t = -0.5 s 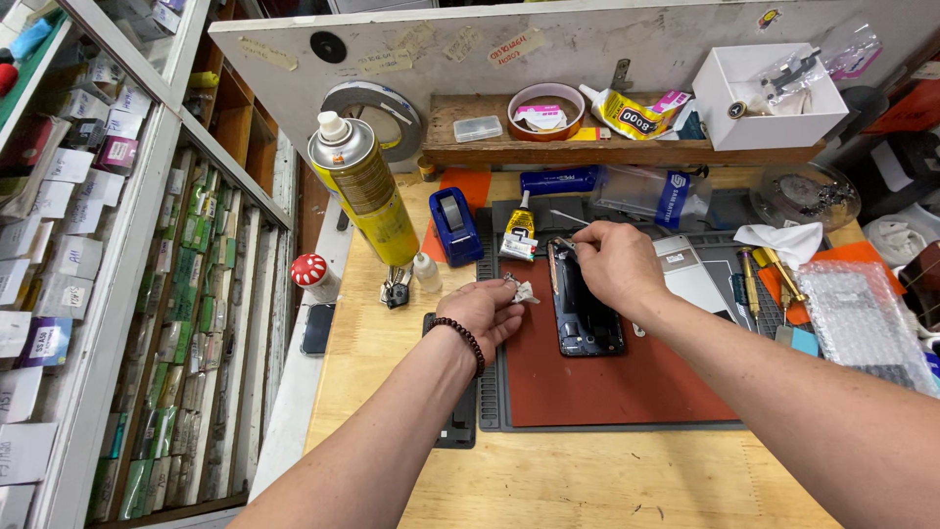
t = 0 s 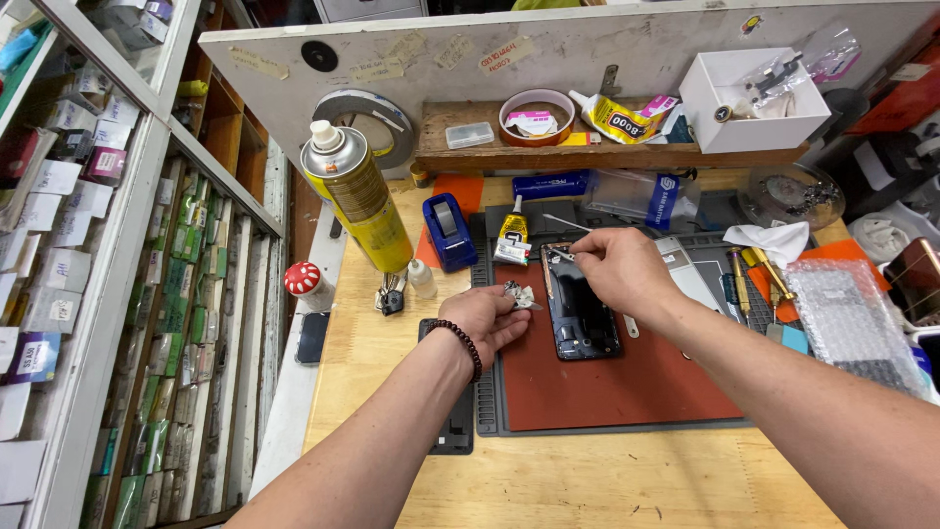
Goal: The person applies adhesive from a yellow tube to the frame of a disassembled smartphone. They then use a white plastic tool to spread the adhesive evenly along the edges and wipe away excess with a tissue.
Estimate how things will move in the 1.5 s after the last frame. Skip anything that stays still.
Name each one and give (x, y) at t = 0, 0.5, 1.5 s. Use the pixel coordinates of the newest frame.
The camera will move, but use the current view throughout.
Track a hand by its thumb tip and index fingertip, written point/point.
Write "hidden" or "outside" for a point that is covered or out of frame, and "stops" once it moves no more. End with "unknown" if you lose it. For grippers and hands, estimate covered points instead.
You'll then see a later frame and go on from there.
crumpled white tissue: (521, 295) (530, 314) (514, 299)
small thin scraping tool: (564, 254) (548, 320) (767, 291)
left hand: (509, 297)/(512, 288) (515, 305)/(521, 296) (513, 278)/(503, 289)
right hand: (577, 256)/(574, 252) (563, 330)/(553, 322) (781, 306)/(783, 299)

